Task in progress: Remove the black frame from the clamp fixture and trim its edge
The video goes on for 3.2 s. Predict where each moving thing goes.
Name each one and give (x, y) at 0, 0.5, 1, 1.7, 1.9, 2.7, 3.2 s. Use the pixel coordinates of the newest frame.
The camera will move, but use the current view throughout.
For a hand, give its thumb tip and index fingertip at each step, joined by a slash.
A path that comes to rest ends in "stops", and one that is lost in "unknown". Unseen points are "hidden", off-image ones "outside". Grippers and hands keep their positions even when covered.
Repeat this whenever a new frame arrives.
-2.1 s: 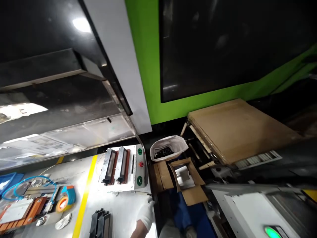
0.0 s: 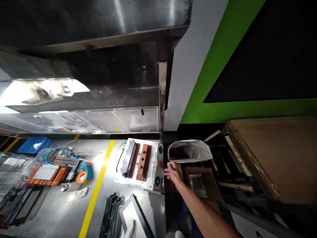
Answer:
black rectangular frame: hidden hidden (150, 221) outside outside outside (154, 229)
black pen-style trimming knife: hidden hidden (191, 187) (230, 216) (227, 229) outside outside
right hand: (165, 163)/(165, 166) (158, 179)/(158, 181) (179, 179)/(173, 183) (203, 204)/(205, 216) (203, 215)/(200, 221) outside outside

